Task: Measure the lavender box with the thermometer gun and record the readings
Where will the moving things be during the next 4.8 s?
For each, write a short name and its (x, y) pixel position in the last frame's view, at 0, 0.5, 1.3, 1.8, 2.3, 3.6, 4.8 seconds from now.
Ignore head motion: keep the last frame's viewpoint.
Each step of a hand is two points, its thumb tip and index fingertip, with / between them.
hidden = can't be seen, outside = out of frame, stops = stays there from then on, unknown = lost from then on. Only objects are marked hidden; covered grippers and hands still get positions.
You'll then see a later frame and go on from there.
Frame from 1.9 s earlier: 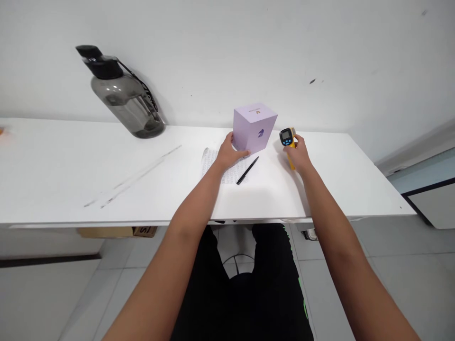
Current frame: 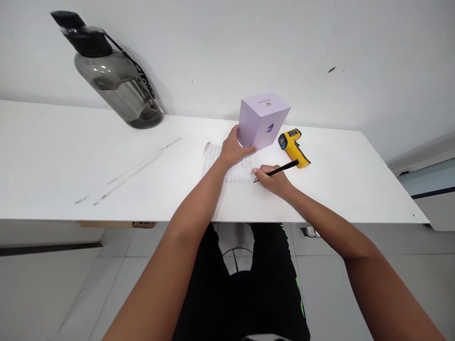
lavender box: (263, 120) (264, 120) (264, 120) (264, 120) (264, 120) (252, 138) (240, 152)
black pen: (277, 170) (276, 171) (276, 170) (277, 171) (277, 170) (270, 175) (268, 151)
sheet of paper with writing: (234, 168) (234, 168) (234, 168) (234, 168) (234, 168) (234, 168) (231, 207)
left hand: (260, 149)/(245, 126) (258, 149)/(245, 125) (258, 150)/(246, 126) (257, 149)/(245, 127) (258, 150)/(246, 127) (255, 164)/(234, 144) (243, 174)/(219, 154)
right hand: (247, 168)/(263, 181) (246, 170)/(258, 183) (249, 170)/(258, 182) (251, 167)/(263, 180) (250, 168)/(265, 180) (260, 155)/(260, 158) (279, 150)/(273, 146)

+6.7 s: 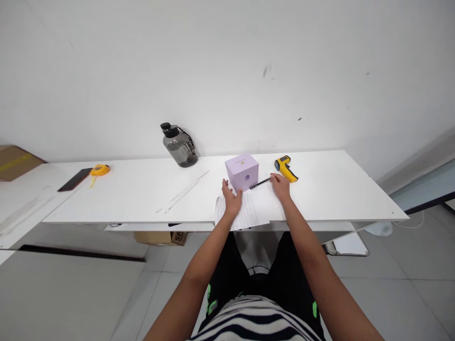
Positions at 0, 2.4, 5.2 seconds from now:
yellow thermometer gun: (285, 168) (255, 187) (291, 176)
black pen: (261, 183) (239, 191) (239, 191)
left hand: (242, 187)/(224, 178) (250, 180)/(228, 170) (247, 184)/(230, 170)
right hand: (270, 173)/(269, 176) (246, 194)/(251, 194) (284, 181)/(293, 176)

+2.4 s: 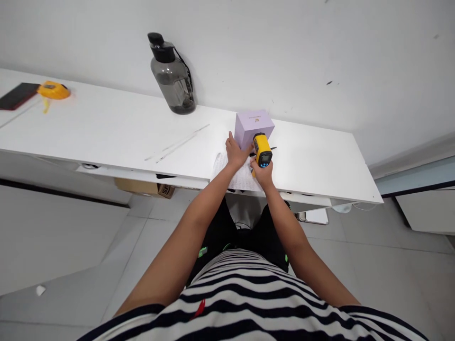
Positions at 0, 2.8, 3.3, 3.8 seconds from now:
yellow thermometer gun: (262, 152) (300, 148) (294, 146) (297, 151)
right hand: (249, 158)/(253, 160) (289, 152)/(298, 150) (286, 151)/(295, 150) (264, 154)/(258, 155)

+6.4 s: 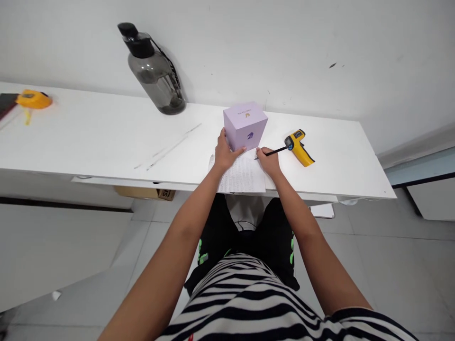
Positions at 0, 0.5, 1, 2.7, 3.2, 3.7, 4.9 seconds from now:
lavender box: (245, 127) (246, 127) (243, 128) hidden hidden hidden (236, 129)
yellow thermometer gun: (299, 147) (299, 147) (299, 147) (253, 146) (250, 145) (256, 149) (260, 144)
black pen: (272, 152) (271, 152) (259, 162) (252, 173) stops
right hand: (256, 147)/(263, 158) (257, 148)/(265, 157) (255, 151)/(252, 152) (241, 156)/(247, 155) (241, 155)/(245, 155) (241, 153)/(247, 151) (244, 149)/(249, 150)

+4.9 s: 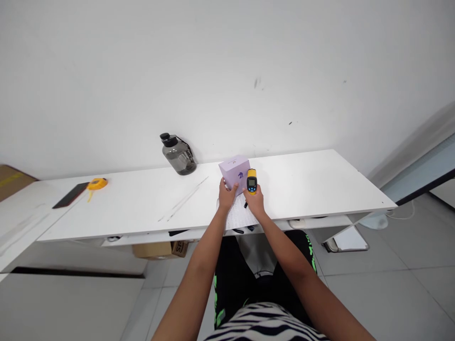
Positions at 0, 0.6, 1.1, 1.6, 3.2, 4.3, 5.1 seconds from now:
yellow thermometer gun: (252, 182) (253, 182) (257, 183) (290, 170) (287, 179) stops
black pen: (246, 205) (246, 205) (246, 205) (246, 205) (264, 187) (257, 186) (257, 186)
right hand: (244, 188)/(248, 188) (244, 187)/(249, 189) (249, 187)/(254, 184) (287, 177)/(291, 172) (254, 178)/(254, 187) (252, 188)/(256, 196) (251, 187)/(256, 195)

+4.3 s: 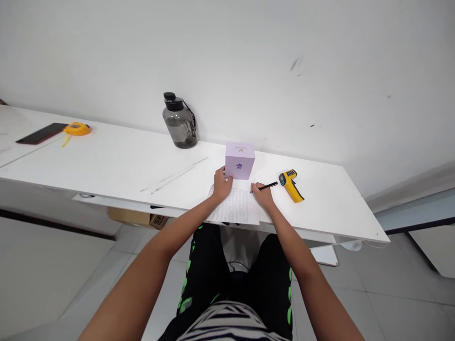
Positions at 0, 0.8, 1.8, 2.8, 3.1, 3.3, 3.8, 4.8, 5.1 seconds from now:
black pen: (265, 187) (266, 187) (269, 187) (272, 189) (272, 190) (271, 190) (271, 191) (260, 200) (261, 210)
left hand: (230, 176)/(227, 167) (230, 176)/(226, 167) (229, 176)/(226, 167) (226, 173)/(223, 172) (225, 172)/(223, 172) (225, 172)/(223, 172) (227, 172)/(224, 171) (229, 174)/(229, 171) (224, 173)/(226, 176)
right hand: (251, 184)/(253, 193) (251, 183)/(254, 193) (253, 184)/(259, 193) (257, 180)/(255, 190) (257, 179)/(255, 190) (256, 179)/(255, 190) (256, 175)/(254, 189) (245, 186)/(245, 186) (254, 190)/(247, 182)

